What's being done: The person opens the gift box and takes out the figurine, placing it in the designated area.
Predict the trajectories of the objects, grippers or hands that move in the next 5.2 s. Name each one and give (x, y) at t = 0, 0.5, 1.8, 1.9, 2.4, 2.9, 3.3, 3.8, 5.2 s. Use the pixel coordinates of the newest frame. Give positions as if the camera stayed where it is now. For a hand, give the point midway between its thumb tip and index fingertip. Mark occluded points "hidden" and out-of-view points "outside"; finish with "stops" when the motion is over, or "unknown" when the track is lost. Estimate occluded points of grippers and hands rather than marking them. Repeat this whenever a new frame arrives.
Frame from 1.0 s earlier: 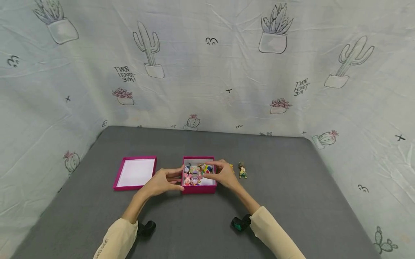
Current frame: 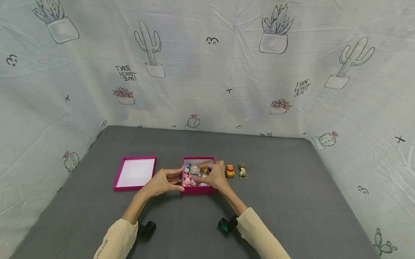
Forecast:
gray cat figurine: (195, 170) (196, 171) (213, 161) (214, 162) (230, 163) (250, 165) (260, 168) (260, 171) (257, 171)
right hand: (193, 175) (195, 174) (209, 165) (209, 165) (225, 165) (247, 168) (257, 171) (257, 175) (254, 175)

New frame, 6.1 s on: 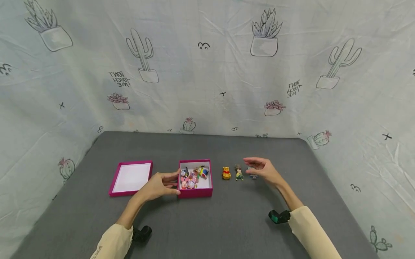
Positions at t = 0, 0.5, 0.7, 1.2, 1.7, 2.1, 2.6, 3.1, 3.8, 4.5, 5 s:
pink and white figurine with blue outfit: (191, 184) (191, 184) (191, 184) (191, 184) (191, 184) (191, 184) (191, 182) (192, 178) (206, 167) (213, 170) (238, 170)
right hand: (245, 167) (214, 176) (208, 179) (196, 181) (192, 183) (192, 182) (191, 183) (191, 179) (206, 167) (210, 172) (236, 172)

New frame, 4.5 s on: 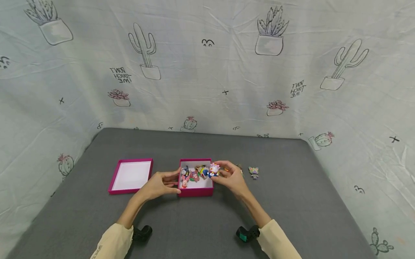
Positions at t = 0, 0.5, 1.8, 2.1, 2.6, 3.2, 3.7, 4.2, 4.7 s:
pink and white figurine with blue outfit: (214, 170) (240, 170) (279, 173) (276, 175) (271, 174) stops
right hand: (211, 172) (238, 172) (278, 175) (275, 176) (270, 177) (268, 174) stops

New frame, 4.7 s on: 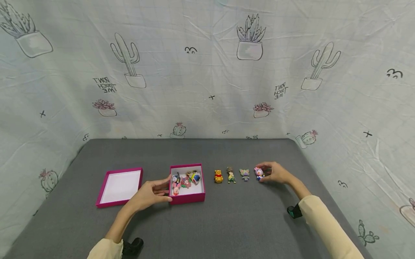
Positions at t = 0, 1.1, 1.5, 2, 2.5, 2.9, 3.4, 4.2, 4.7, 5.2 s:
yellow and blue figurine: (195, 177) (195, 177) (195, 177) (195, 177) (195, 177) (195, 177) (193, 178) (193, 183) (193, 187) (193, 187)
right hand: (256, 175) (256, 163) (234, 167) (210, 179) (201, 176) (195, 172) (189, 176) (183, 183) (186, 179) (194, 180)

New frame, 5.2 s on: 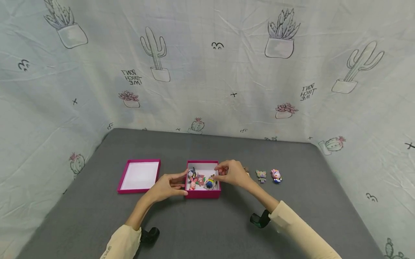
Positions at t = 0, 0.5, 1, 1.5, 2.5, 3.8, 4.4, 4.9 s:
yellow and blue figurine: (210, 183) (211, 182) (210, 181) (211, 182) (218, 177) (242, 220) (244, 203) (242, 195)
right hand: (212, 176) (208, 183) (206, 185) (208, 186) (213, 178) (239, 221) (241, 203) (241, 196)

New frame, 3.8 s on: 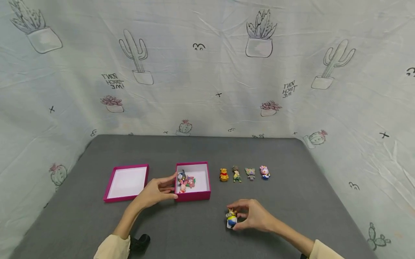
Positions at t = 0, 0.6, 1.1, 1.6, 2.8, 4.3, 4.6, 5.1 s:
yellow and blue figurine: (231, 219) (232, 201) (231, 194) (230, 192) (229, 192) (225, 194) stops
right hand: (228, 220) (230, 202) (230, 195) (228, 193) (227, 194) (230, 183) (216, 176) (193, 179)

